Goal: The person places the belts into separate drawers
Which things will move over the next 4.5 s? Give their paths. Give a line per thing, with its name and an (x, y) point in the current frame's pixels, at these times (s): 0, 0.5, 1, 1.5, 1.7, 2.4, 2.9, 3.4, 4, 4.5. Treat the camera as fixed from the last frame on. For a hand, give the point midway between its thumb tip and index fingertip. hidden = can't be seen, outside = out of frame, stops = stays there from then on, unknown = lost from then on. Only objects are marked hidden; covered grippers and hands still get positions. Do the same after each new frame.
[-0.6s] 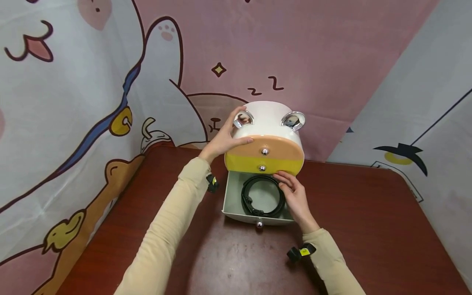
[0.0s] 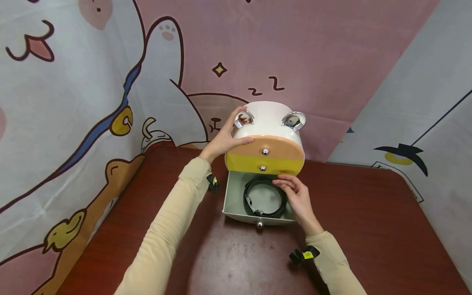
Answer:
coiled black belt: (265, 197) (264, 196) (264, 196) (264, 196) (264, 196) (265, 194) (264, 186) (264, 182) (264, 180) hidden
pale green drawer: (261, 201) (261, 201) (261, 201) (261, 201) (261, 200) (262, 198) (261, 192) (262, 188) (262, 185) (262, 181)
right hand: (285, 180) (278, 195) (271, 212) (268, 224) (266, 227) (263, 222) (261, 209) (265, 200) (265, 193) (265, 187)

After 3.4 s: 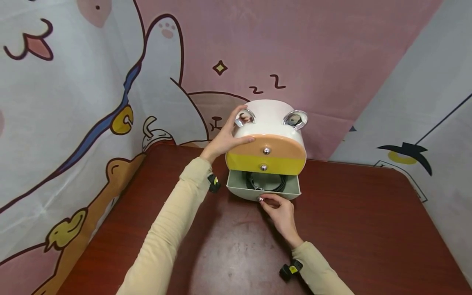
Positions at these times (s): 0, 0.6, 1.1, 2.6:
pale green drawer: (263, 188) (263, 184) (263, 181) (262, 177)
right hand: (266, 199) (266, 193) (266, 187) (265, 180)

